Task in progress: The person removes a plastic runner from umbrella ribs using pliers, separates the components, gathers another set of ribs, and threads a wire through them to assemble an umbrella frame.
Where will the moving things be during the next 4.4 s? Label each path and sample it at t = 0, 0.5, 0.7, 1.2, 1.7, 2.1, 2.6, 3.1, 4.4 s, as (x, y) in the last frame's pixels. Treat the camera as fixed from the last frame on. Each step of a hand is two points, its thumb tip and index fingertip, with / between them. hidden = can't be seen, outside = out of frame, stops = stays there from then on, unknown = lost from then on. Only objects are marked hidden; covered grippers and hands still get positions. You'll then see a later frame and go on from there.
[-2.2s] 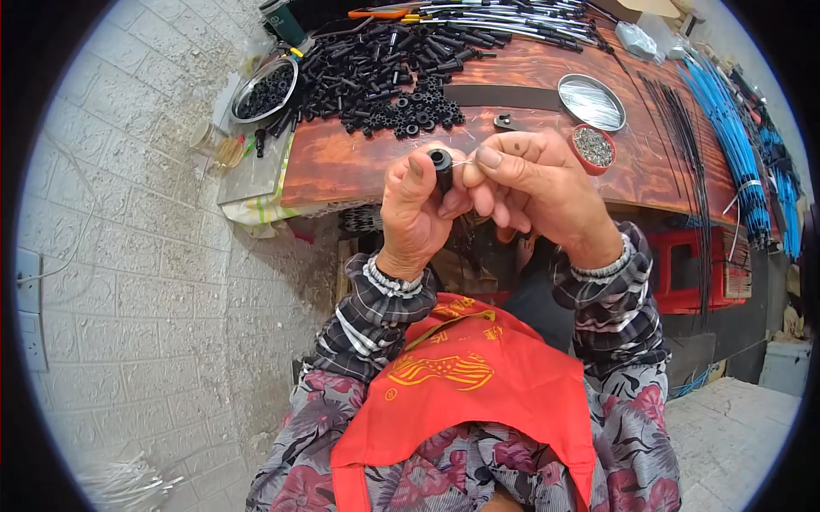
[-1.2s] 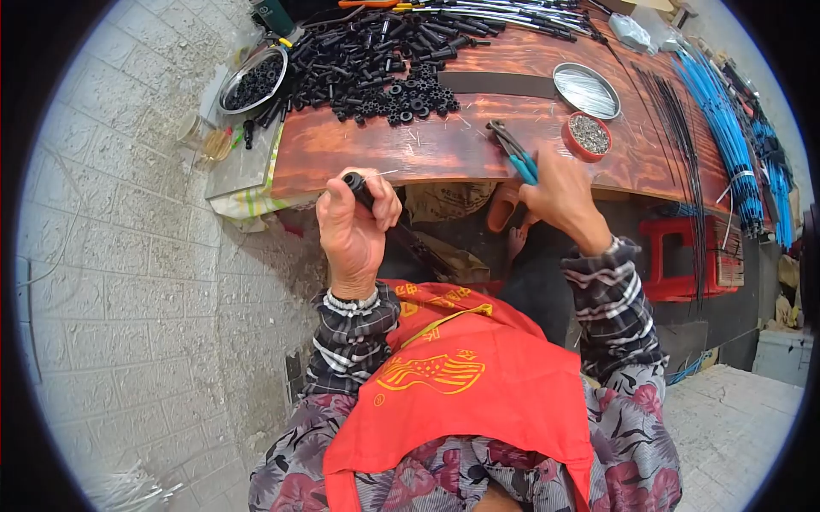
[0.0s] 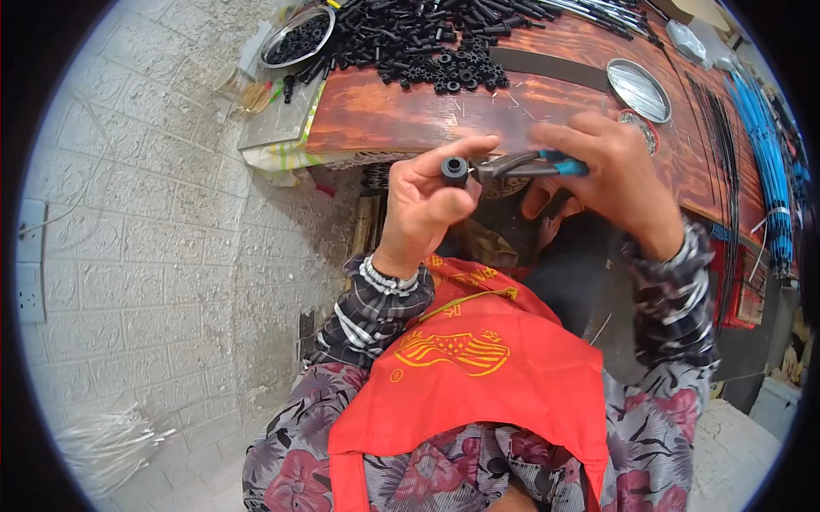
blue-handled pliers: (525, 165) (536, 175) (550, 214) (542, 198) (545, 194) (557, 206) (545, 178) (540, 169) (539, 167)
umbrella frame with black plastic runner: (455, 170) (467, 175) (487, 197) (470, 193) (470, 189) (495, 189) (484, 157) stops
left hand: (461, 176)/(488, 141) (517, 199)/(512, 154) (529, 225)/(527, 174) (509, 227)/(510, 155) (519, 220)/(515, 159) (539, 226)/(538, 166) (460, 145)/(520, 131) (455, 144)/(513, 123) (459, 144)/(510, 125)
right hand: (560, 182)/(539, 137) (572, 193)/(584, 155) (593, 281)/(569, 246) (581, 223)/(581, 163) (578, 223)/(597, 157) (591, 252)/(587, 219) (593, 222)/(563, 167) (587, 190)/(573, 126) (574, 174)/(575, 143)

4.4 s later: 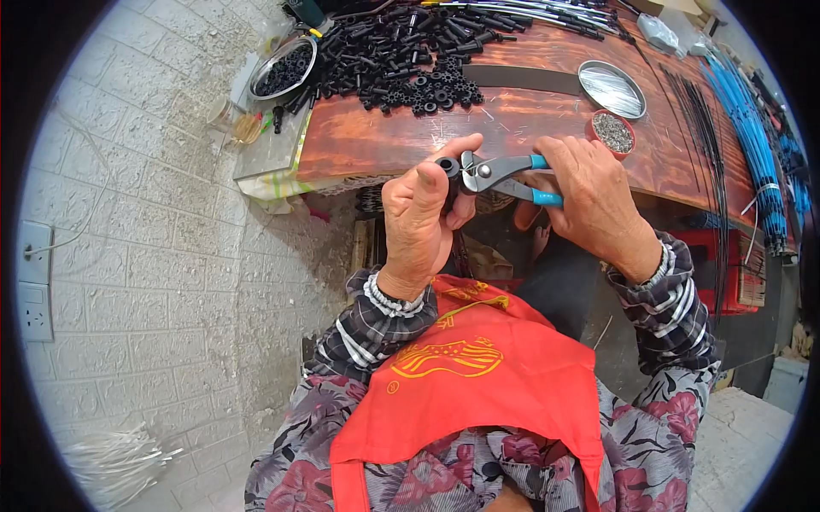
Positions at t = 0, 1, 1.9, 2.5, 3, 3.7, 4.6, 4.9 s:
blue-handled pliers: (510, 177) (616, 103) (635, 90) (648, 97) (648, 118) (562, 122) (587, 127) (593, 135)
umbrella frame with black plastic runner: (448, 174) (464, 169) (493, 156) (502, 168) (503, 171) (460, 176) (481, 180) (467, 175)
left hand: (423, 163)/(475, 140) (432, 160)/(479, 174) (490, 157)/(511, 157) (502, 168)/(521, 168) (497, 165)/(518, 149) (487, 186)/(494, 153) (473, 179)/(510, 147) (479, 174)/(494, 140)
right hand: (545, 179)/(542, 150) (635, 133)/(633, 127) (624, 128)/(624, 120) (628, 121)/(630, 113) (602, 157)/(606, 136) (512, 197)/(513, 169) (522, 174)/(519, 157) (517, 182)/(522, 160)

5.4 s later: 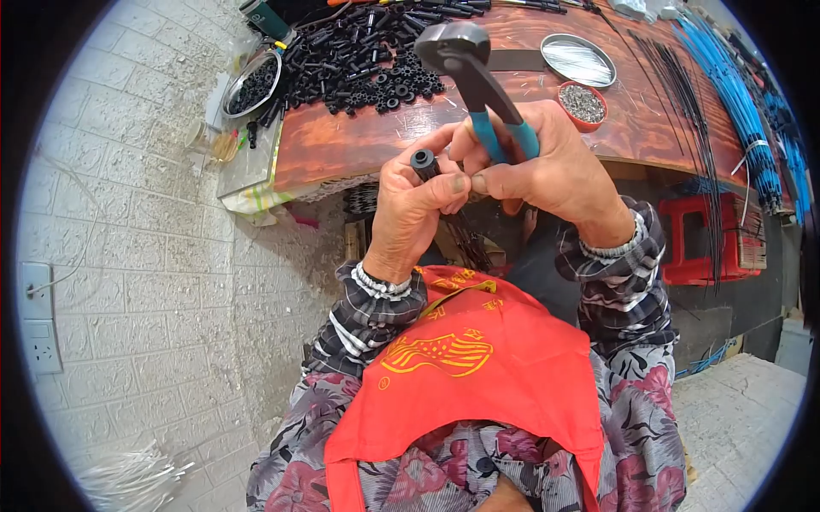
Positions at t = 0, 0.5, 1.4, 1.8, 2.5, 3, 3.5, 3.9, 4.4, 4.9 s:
blue-handled pliers: (487, 96) (518, 104) (539, 115) (544, 120) (485, 109) (490, 175) (463, 179) (464, 187) (456, 188) (463, 181)
umbrella frame with black plastic runner: (425, 165) (436, 165) (438, 166) (437, 165) (434, 179) (394, 185) (402, 184) (405, 190) stops
left hand: (461, 171)/(465, 129) (389, 140)/(457, 121) (397, 139)/(457, 122) (393, 139)/(455, 123) (396, 143)/(466, 130) (344, 154)/(441, 156) (356, 149)/(445, 155) (362, 159)/(447, 171) (351, 163)/(437, 169) (361, 159)/(447, 176)
right hand: (469, 175)/(460, 156) (454, 149)/(446, 140) (457, 154)/(457, 146) (461, 157)/(459, 144) (455, 176)/(457, 171) (508, 189)/(513, 180) (520, 189)/(486, 148) (520, 192)/(503, 163) (486, 195)/(501, 177) (502, 186)/(516, 168)

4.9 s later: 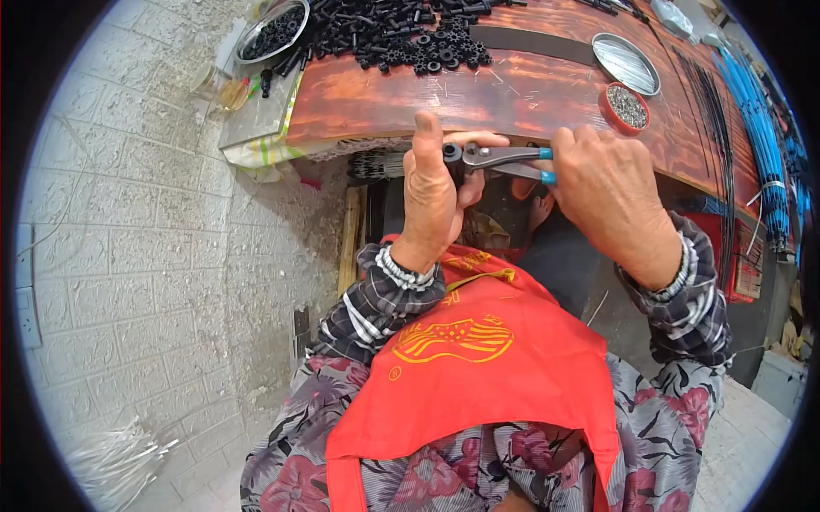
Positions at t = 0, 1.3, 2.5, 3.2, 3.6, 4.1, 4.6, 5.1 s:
blue-handled pliers: (512, 161) (578, 107) stops
umbrella frame with black plastic runner: (454, 160) (248, 207) hidden hidden hidden hidden hidden hidden
bundle of black umbrella ribs: (716, 128) (716, 128) (723, 161) (722, 151) (734, 137) hidden (770, 114) hidden
left hand: (417, 117)/(501, 153) (252, 192)/(269, 199) (355, 204)/(349, 199) (368, 177)/(368, 172) (394, 161)/(394, 158) (426, 157)/(428, 157) (430, 153)/(433, 153) (698, 247)/(682, 255)
right hand: (554, 174)/(573, 159) (583, 130)/(584, 111) (710, 190)/(719, 190) (724, 171)/(733, 192) (743, 168)/(747, 180) unknown

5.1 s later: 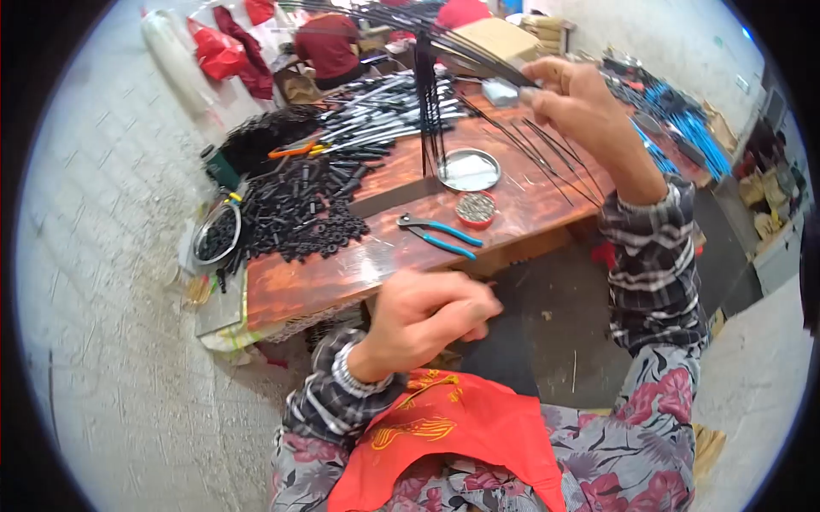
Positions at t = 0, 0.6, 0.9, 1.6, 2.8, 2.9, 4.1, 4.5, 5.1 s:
bundle of black umbrella ribs: (448, 45) (315, 228) (301, 262) (345, 233) (374, 203) (375, 207) (314, 216) (307, 233) (316, 221)
left hand: (477, 297)/(487, 307) (261, 192)/(293, 147) (219, 225)/(252, 175) (259, 206)/(296, 163) (291, 190)/(329, 155) (289, 193)/(328, 157) (333, 189)/(351, 159) (320, 220)/(335, 191) (337, 209)/(353, 179)
right hand: (522, 93)/(522, 84) (532, 192)/(535, 196) (556, 190)/(565, 193) (568, 195)/(575, 196) (562, 198)/(566, 195) (568, 202)/(574, 201) (379, 298)/(363, 312) (375, 281)/(365, 277) (418, 185)/(424, 202)

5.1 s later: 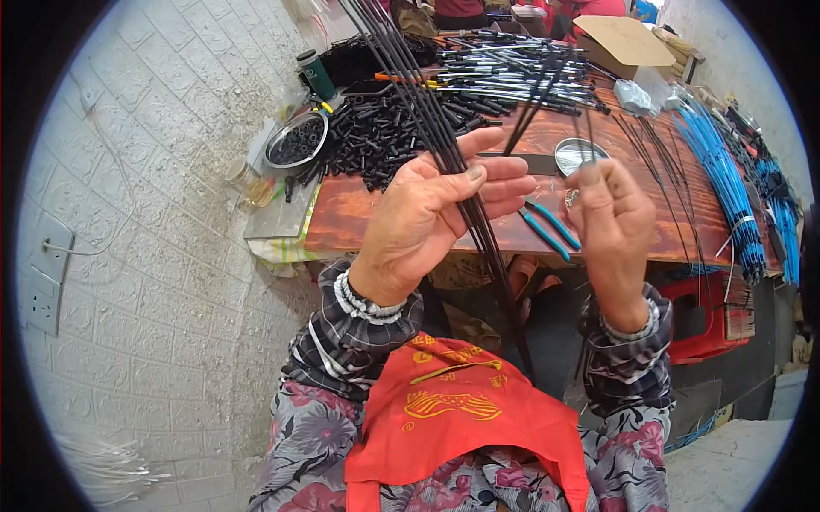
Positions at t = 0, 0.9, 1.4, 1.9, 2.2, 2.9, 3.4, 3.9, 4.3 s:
bundle of black umbrella ribs: (455, 173) (571, 165) (512, 194) (536, 190) (541, 187) (573, 196) (755, 193) (791, 224) (779, 259)
few loose black umbrella ribs: hidden (447, 182) (456, 188) (429, 172) (429, 166) (472, 211) (463, 142) (535, 15) (494, 50)
left hand: (478, 165)/(499, 136) (455, 154)/(497, 139) unknown
right hand: (574, 176)/(570, 195) (543, 189)/(542, 212) (489, 252)/(487, 258) (506, 221)/(503, 230) (510, 214)/(510, 225) (553, 193)/(547, 202) (737, 186)/(724, 185) (787, 228)/(775, 226) (769, 267)/(756, 261)

